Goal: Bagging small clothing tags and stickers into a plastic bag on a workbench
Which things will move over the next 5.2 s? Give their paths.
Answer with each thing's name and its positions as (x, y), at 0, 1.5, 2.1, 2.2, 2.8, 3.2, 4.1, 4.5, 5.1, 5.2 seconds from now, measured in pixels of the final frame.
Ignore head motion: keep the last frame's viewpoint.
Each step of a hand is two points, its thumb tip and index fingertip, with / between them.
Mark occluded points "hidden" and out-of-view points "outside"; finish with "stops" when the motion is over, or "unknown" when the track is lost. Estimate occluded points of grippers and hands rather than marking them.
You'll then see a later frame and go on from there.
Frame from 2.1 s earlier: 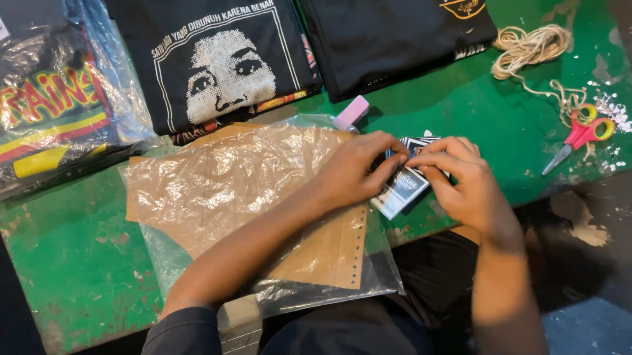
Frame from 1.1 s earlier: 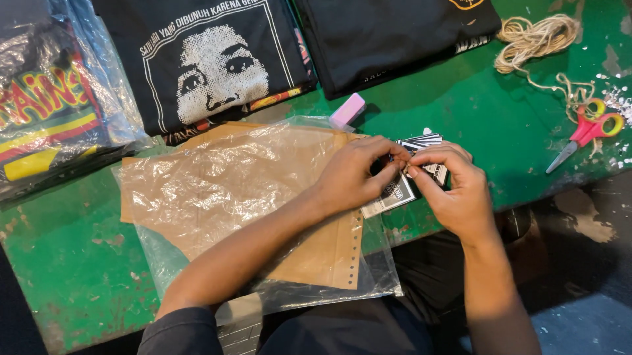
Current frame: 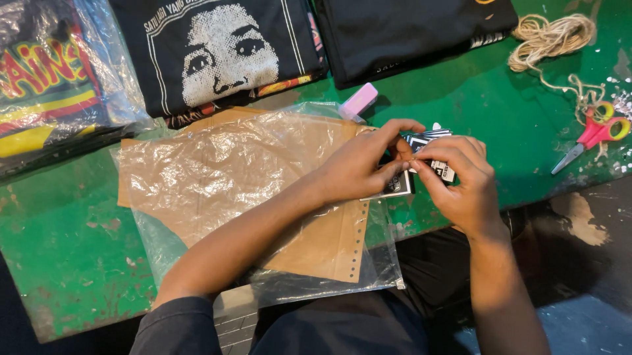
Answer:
bunch of clothing tags on a string: (415, 165) (421, 161) (420, 162) (420, 161) (418, 161) (418, 160) (425, 158) stops
left hand: (408, 168)/(424, 131) (411, 165)/(405, 158) (410, 169)/(407, 160) (410, 170)/(407, 159) (408, 166)/(405, 160) (409, 164)/(403, 161) (414, 165)/(417, 154) (415, 164)/(411, 161) (408, 171)/(399, 160) (408, 173)/(398, 158)
right hand: (414, 161)/(417, 156) (421, 156)/(425, 154) (419, 159)/(426, 158) (417, 159)/(425, 160) (417, 160)/(417, 157) (418, 160)/(418, 158) (429, 160)/(427, 159) (424, 166)/(422, 163) (417, 170)/(421, 166) (418, 170)/(420, 167)

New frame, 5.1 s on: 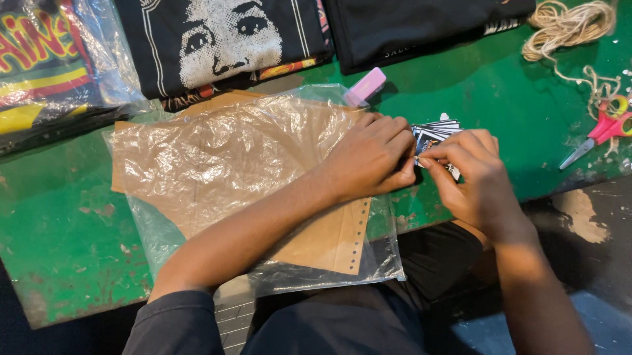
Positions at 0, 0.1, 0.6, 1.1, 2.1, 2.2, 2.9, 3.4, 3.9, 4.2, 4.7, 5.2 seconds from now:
bunch of clothing tags on a string: (432, 148) (432, 147) (431, 148) (424, 159) (435, 145) (435, 146) (432, 148) (421, 155) (447, 148) (431, 162) (464, 131) (497, 129)
left hand: (413, 162)/(403, 150) (413, 164)/(402, 149) (415, 154)/(404, 145) (417, 158)/(414, 155) (420, 158)/(405, 149) (422, 160)/(403, 148) (411, 122)/(412, 130) (400, 111)/(410, 120) (400, 115)/(411, 120) (403, 116)/(412, 122) (403, 116)/(412, 123) (410, 129)/(415, 132)
right hand: (422, 161)/(426, 158) (422, 161)/(425, 158) (433, 153)/(431, 148) (432, 151)/(431, 145) (434, 151)/(436, 150) (434, 151)/(437, 151) (455, 165)/(465, 124) (424, 183)/(446, 117) (459, 161)/(502, 144) (441, 184)/(477, 148) (471, 163)/(497, 151) (516, 156)/(539, 125)

